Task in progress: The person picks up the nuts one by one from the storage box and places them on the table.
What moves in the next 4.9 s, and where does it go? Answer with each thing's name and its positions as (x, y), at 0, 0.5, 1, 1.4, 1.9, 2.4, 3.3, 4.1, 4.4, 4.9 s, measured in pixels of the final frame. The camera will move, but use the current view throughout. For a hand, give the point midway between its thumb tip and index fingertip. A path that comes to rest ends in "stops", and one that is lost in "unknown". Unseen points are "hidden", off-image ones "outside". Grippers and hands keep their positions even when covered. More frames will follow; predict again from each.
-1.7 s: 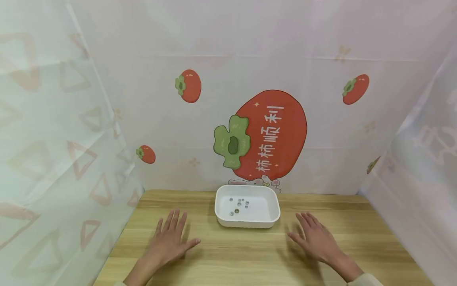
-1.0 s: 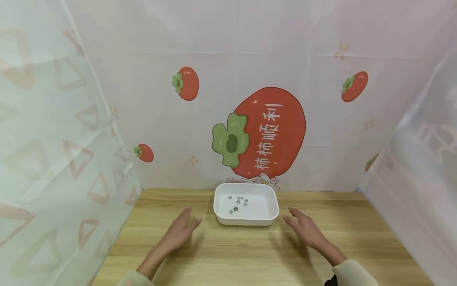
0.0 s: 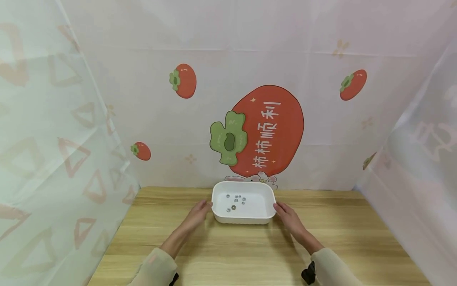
white plastic storage box: (243, 203) (244, 202) (243, 201) (244, 202) (243, 204) (243, 210) (242, 229) (240, 236) (240, 238) (240, 240)
left hand: (206, 202) (211, 200) (213, 201) (213, 203) (213, 206) (210, 210) (208, 231) (204, 239) (205, 242) (206, 246)
right hand: (272, 203) (270, 203) (270, 203) (269, 205) (269, 209) (270, 214) (272, 233) (271, 241) stops

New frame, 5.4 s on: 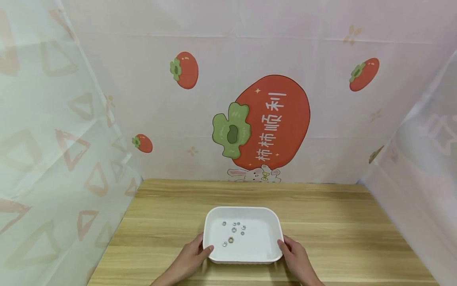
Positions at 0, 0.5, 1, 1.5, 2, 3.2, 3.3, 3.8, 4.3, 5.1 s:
left hand: (209, 240) (208, 238) (207, 230) (216, 235) (218, 233) unknown
right hand: (276, 239) (275, 239) (276, 237) (277, 230) (273, 220) (253, 227) (251, 227) (248, 228) (245, 228) (242, 230)

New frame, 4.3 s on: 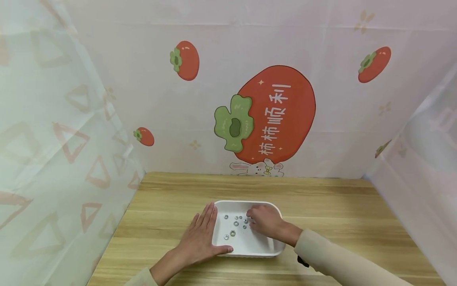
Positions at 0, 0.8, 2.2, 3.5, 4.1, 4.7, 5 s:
silver metal nut: (246, 222) (246, 221) (245, 221) (248, 212) (252, 207) (265, 203) (272, 201)
right hand: (247, 223) (243, 224) (244, 228) (244, 216) (248, 209) (262, 206) (268, 204)

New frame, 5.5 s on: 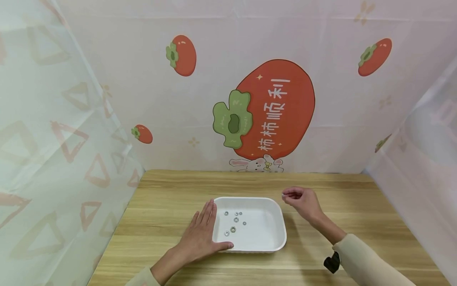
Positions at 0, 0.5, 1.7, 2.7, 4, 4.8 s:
silver metal nut: (283, 195) (295, 198) (333, 200) (354, 208) (362, 212) (362, 214)
right hand: (280, 197) (292, 199) (330, 201) (354, 209) (362, 215) (361, 216)

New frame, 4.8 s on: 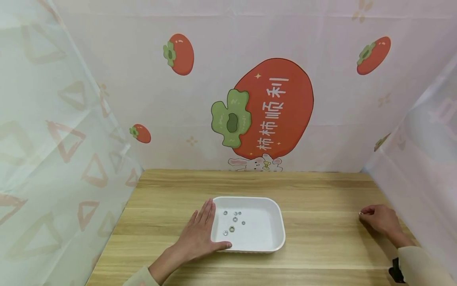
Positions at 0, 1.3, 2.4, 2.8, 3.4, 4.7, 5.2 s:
right hand: (360, 215) (334, 204) (278, 201) (265, 200) (250, 208) (243, 225) (241, 226)

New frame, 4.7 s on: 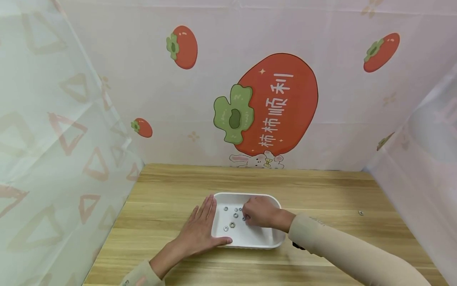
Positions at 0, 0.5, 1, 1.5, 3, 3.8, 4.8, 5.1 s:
silver metal nut: (243, 219) (243, 218) (242, 218) (242, 219) (255, 210) (271, 206) (299, 208) (311, 203)
right hand: (243, 222) (241, 222) (240, 223) (241, 224) (252, 212) (268, 210) (298, 209) (309, 207)

